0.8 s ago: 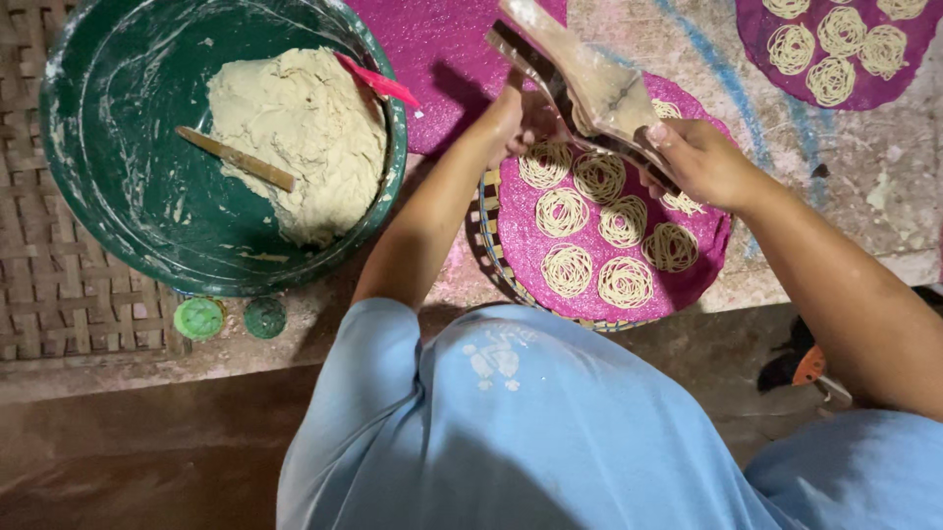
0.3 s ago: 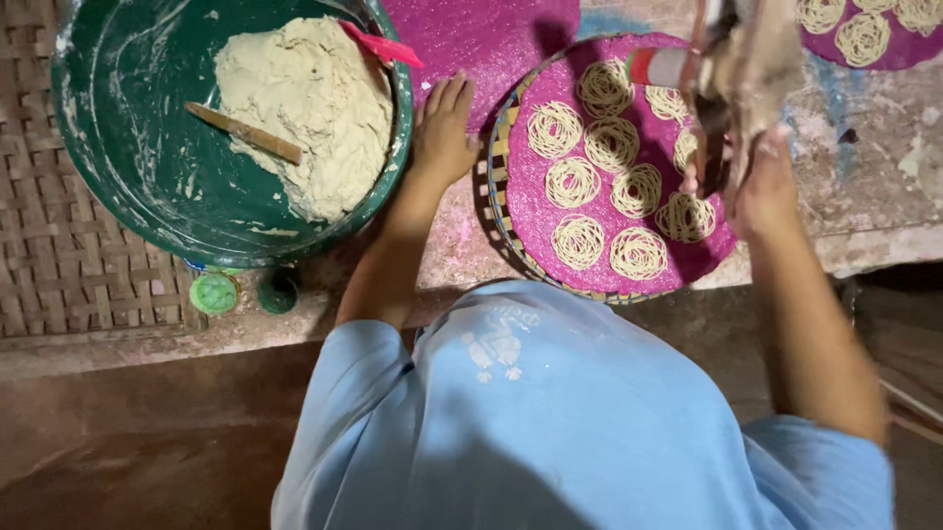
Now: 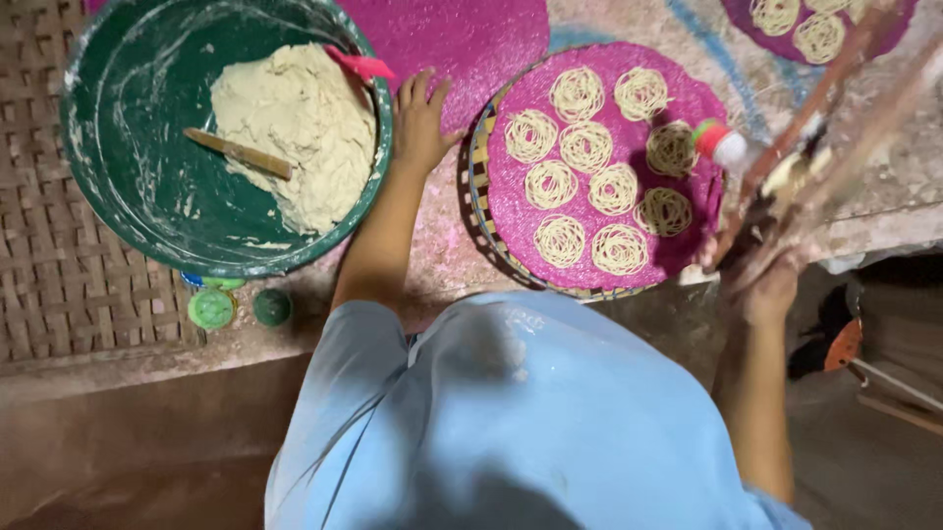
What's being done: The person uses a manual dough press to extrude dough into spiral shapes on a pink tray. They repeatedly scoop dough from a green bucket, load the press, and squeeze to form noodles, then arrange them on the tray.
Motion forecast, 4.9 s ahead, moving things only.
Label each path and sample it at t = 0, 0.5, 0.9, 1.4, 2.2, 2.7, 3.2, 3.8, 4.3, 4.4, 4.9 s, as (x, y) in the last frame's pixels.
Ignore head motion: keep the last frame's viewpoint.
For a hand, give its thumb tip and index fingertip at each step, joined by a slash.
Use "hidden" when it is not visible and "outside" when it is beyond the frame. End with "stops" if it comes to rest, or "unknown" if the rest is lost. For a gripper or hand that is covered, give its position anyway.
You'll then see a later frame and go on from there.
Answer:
wooden dough press: (796, 177) (870, 277) (889, 285) (874, 281) (853, 283) (847, 287) (634, 223) (593, 189) (596, 170) (599, 165) (619, 146)
round pink mesh sheet: (445, 40) (445, 40) (461, 7) (523, 6) (632, 150) (628, 172) (608, 228) stops
left hand: (455, 122)/(452, 73) (454, 128)/(464, 69) (456, 48)/(447, 47) outside (649, 202)/(665, 178) (697, 252)/(691, 223) (504, 115)/(569, 124) (467, 112)/(494, 133) (470, 90)/(503, 110) (481, 98)/(518, 109) (533, 222)/(539, 190)
right hand: (809, 247)/(782, 204) (866, 351)/(804, 288) (882, 359)/(821, 291) (871, 354)/(808, 290) (856, 355)/(802, 288) (851, 360)/(794, 293) (694, 240)/(665, 283) (636, 211)/(649, 225) (647, 194)/(656, 209) (648, 193)/(654, 215) (668, 182)/(656, 205)

